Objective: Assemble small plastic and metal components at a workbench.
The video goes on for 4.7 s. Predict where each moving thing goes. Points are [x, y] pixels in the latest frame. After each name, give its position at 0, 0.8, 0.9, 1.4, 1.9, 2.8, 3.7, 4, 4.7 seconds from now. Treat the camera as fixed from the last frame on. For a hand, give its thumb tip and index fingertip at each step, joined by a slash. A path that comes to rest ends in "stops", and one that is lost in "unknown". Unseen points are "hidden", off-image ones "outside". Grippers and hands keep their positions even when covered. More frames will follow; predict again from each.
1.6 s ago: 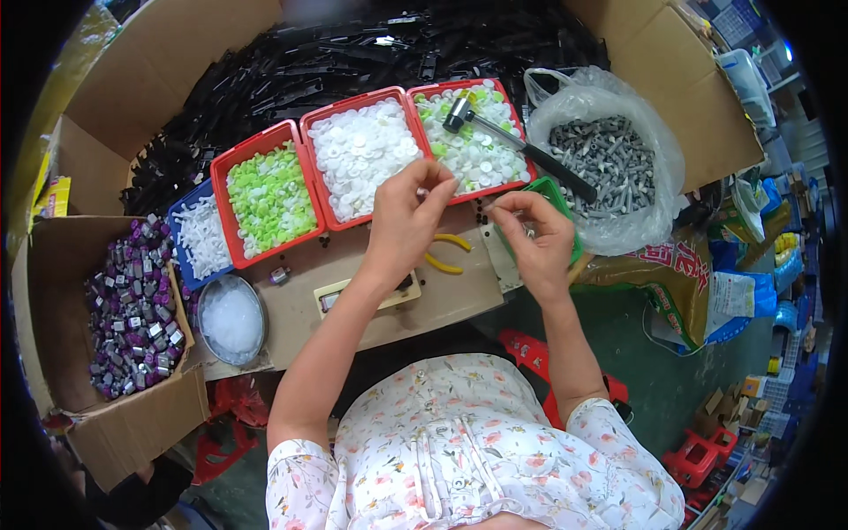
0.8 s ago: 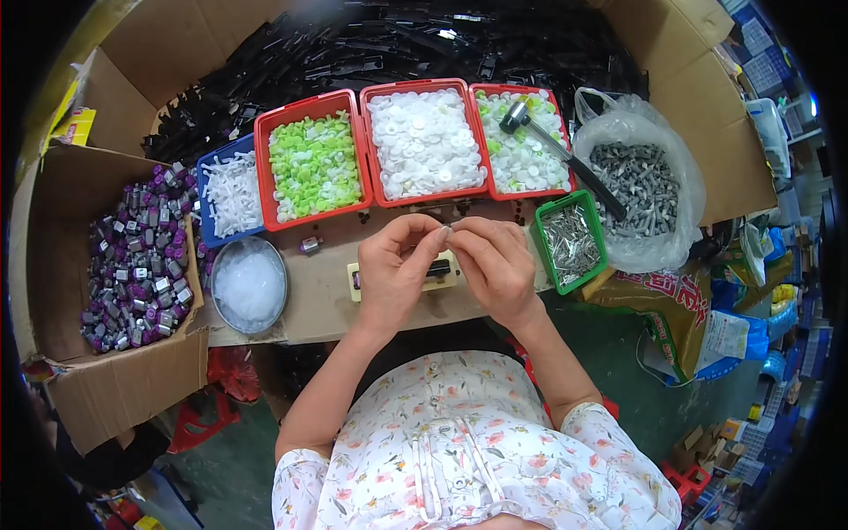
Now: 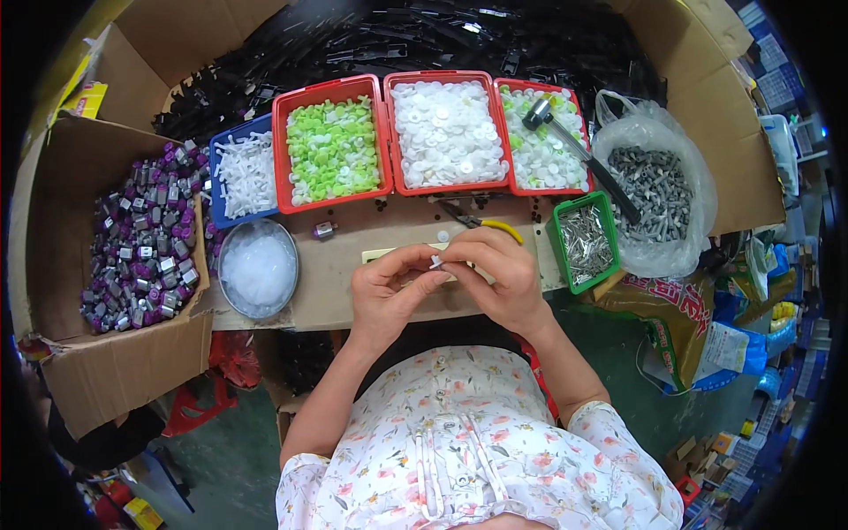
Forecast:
small white gear: [436, 262] [426, 273] [425, 273] [404, 266] [406, 265] [411, 267] hidden hidden hidden
thin metal pin: [439, 264] [430, 274] [429, 274] [413, 268] hidden hidden hidden hidden hidden
left hand: [440, 277]/[436, 250] [433, 287]/[428, 259] [432, 287]/[425, 258] [404, 295]/[393, 269] [412, 299]/[411, 278] [420, 296]/[419, 275] stops
right hand: [450, 266]/[450, 254] [440, 277]/[441, 266] [437, 279]/[438, 267] [426, 271]/[424, 263] [431, 270]/[427, 261] [431, 270]/[426, 259] [432, 270]/[431, 262] [433, 274]/[432, 265] [432, 270]/[429, 256]

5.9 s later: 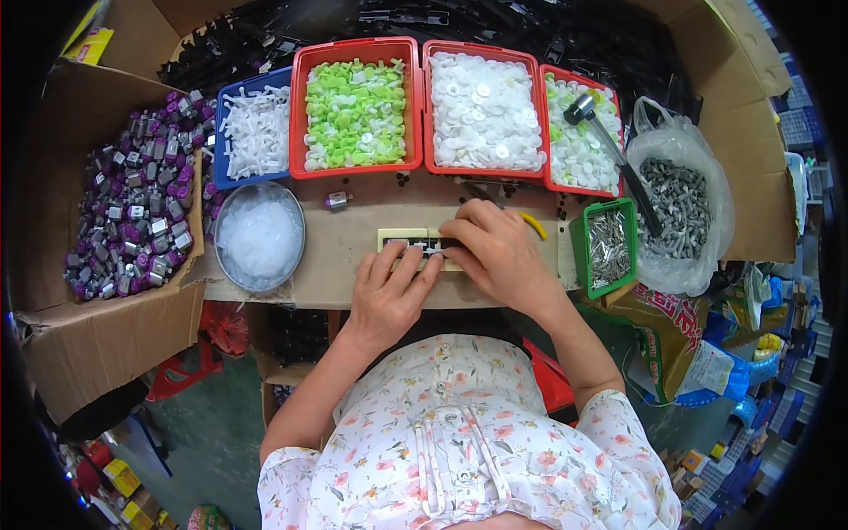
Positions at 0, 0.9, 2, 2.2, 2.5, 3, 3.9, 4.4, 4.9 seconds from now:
white plastic rod: hidden hidden hidden hidden [268, 130] [259, 167] [249, 244] [349, 248] [396, 248]
grey plastic sleeve: hidden hidden hidden hidden hidden hidden [638, 180] [438, 271] [444, 259]
left hand: [422, 277]/[435, 258] [416, 286]/[432, 263] [271, 171]/[267, 153] [246, 141]/[244, 126] [281, 128]/[269, 125] [237, 126]/[236, 121] [255, 252]/[246, 244] [333, 258]/[331, 239] [382, 258]/[385, 240]
right hand: [453, 251]/[449, 235] [446, 276]/[440, 262] [663, 216]/[668, 212] [663, 211]/[667, 208] [662, 208]/[669, 207] [675, 209]/[674, 212] [651, 181]/[648, 177] [457, 261]/[454, 253] [459, 247]/[457, 241]

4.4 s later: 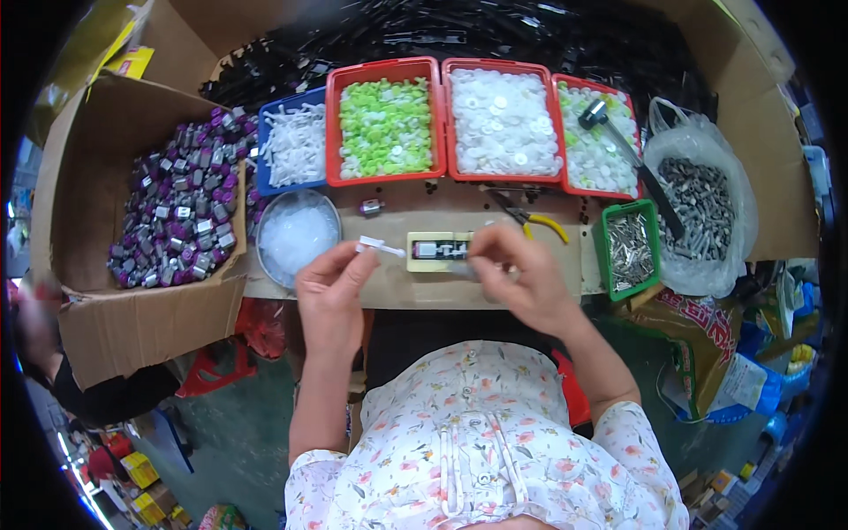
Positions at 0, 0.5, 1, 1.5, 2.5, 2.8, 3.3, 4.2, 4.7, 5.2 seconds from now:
white plastic rod: [382, 246] [425, 248] [435, 249] [447, 255] [467, 257] [460, 253] [463, 253] [455, 251] stops
grey plastic sleeve: [462, 269] [468, 258] [475, 256] [472, 257] [481, 261] [486, 254] [481, 257] [490, 252] stops
black plastic housing cover: hidden hidden hidden hidden hidden hidden hidden hidden [528, 34] [450, 164]
left hand: [367, 255]/[365, 239] [411, 257]/[414, 241] [422, 261]/[423, 244] [437, 263]/[438, 256] [454, 265]/[454, 251] [449, 265]/[448, 240] [460, 274]/[462, 254] [465, 261]/[473, 247] [439, 261]/[444, 243] [427, 229]/[415, 191]
right hand: [480, 260]/[477, 253] [482, 247]/[481, 242] [490, 246]/[490, 239] [480, 263]/[485, 248] [488, 284]/[488, 252] [504, 270]/[507, 249] [500, 271]/[505, 253] [512, 251]/[511, 226] [534, 38]/[521, 28] [495, 172]/[485, 153]

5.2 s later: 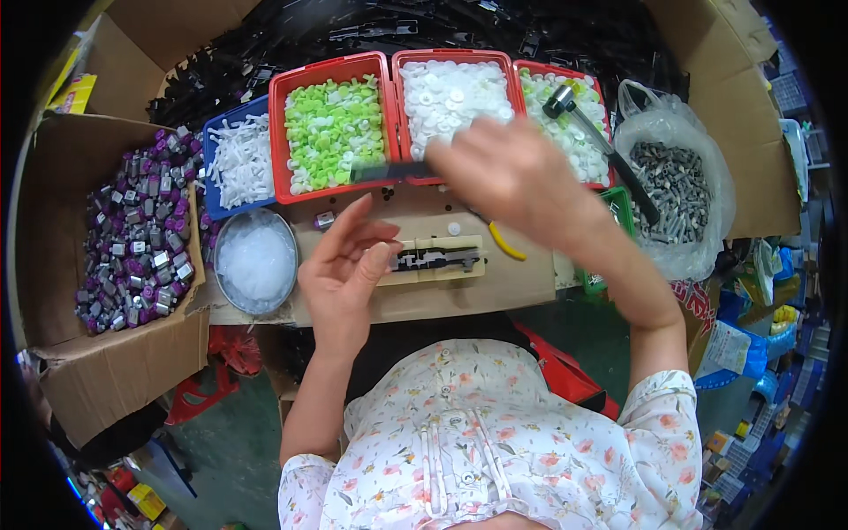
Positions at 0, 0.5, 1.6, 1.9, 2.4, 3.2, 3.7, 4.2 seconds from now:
black-handled mallet: [611, 152] [611, 152] [611, 152] [611, 152] [618, 151] [544, 293] [528, 299] [498, 283]
black plastic housing cover: [404, 171] [414, 256] [434, 252] stops
left hand: [385, 244]/[369, 202] [394, 271]/[392, 234] [427, 276]/[426, 257] [431, 271]/[431, 260] [430, 270]/[433, 258] [430, 267]/[434, 257] [427, 269]/[433, 258] [441, 293]/[449, 269]
right hand: [455, 174]/[442, 155] [439, 283]/[433, 243] [445, 271]/[437, 244] [563, 178]/[568, 154] [625, 174]/[632, 157] [549, 309]/[542, 268] [529, 310]/[521, 275] [512, 299]/[497, 261]

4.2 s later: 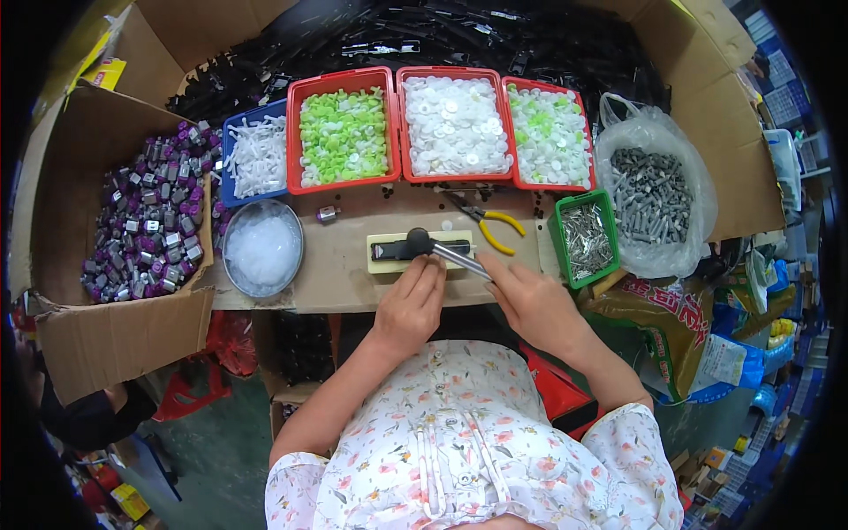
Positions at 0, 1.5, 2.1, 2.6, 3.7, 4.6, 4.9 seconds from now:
black-handled mallet: [485, 274] [522, 292] [590, 182] [586, 172] stops
yellow-handled pliers: [482, 219] [482, 219] [482, 219] [482, 219] [488, 265] [496, 291] [490, 303]
black plastic housing with motor and gears: [420, 252] [420, 252] [420, 252] [423, 235] [418, 268] [432, 292] [427, 319]
black plastic housing cover: [420, 248] [420, 248] [420, 248] [424, 231] [415, 266] [429, 290] [424, 319]
left hand: [433, 288]/[440, 265] [430, 267]/[430, 252] [425, 261]/[428, 245] [422, 240]/[425, 212] [440, 272]/[433, 246] [445, 300]/[450, 291] [426, 318]/[448, 324]
right hand: [499, 292]/[484, 256] [531, 302]/[523, 273] [586, 193]/[592, 174] [497, 244]/[509, 229] [497, 286]/[490, 272] [509, 299]/[506, 295] [503, 310]/[499, 303]

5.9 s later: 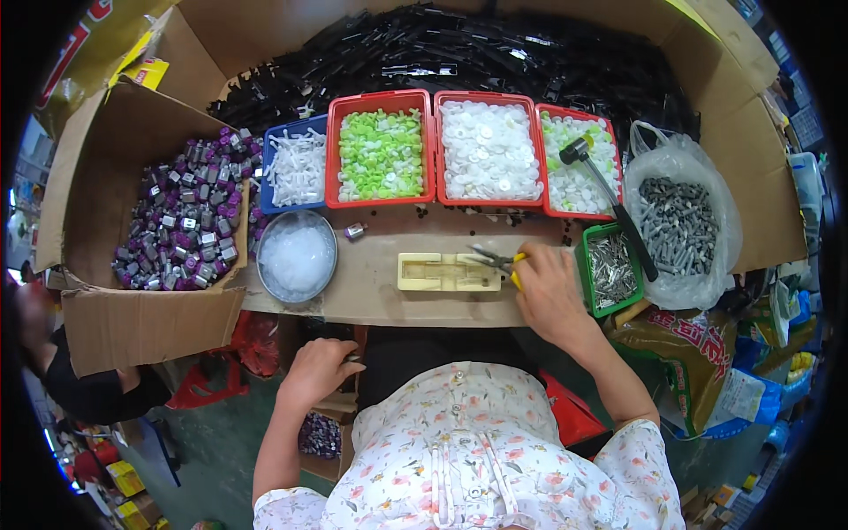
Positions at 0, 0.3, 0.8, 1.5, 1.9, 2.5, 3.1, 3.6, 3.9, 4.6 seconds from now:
yellow-handled pliers: [511, 266] [508, 249] stops
black plastic housing half: hidden hidden hidden [309, 90] [351, 109] [441, 266] [444, 269] [441, 270] [441, 270] hidden
black plastic housing half: hidden hidden hidden [303, 92] [301, 111] [298, 147] stops
small silver motor with purple cap: [355, 231] [355, 231] [355, 231] [355, 231] [355, 231] [355, 231] [355, 231] [355, 231] [375, 246] [424, 282]
left hand: [362, 365]/[354, 348] [374, 275]/[372, 260] [326, 97]/[318, 88] [306, 103]/[307, 92] [329, 125]/[329, 111] [408, 279]/[421, 267] [424, 300]/[420, 272] [371, 282]/[377, 257] [350, 240]/[349, 227] [410, 273]/[423, 271]
right hand: [523, 289]/[518, 268] [514, 273]/[517, 248] [511, 285]/[516, 256] [508, 280]/[512, 254] [510, 276]/[514, 250] [476, 284]/[469, 265] [479, 293]/[464, 270] [469, 291]/[453, 272] [459, 288]/[453, 272] [441, 292]/[432, 269]

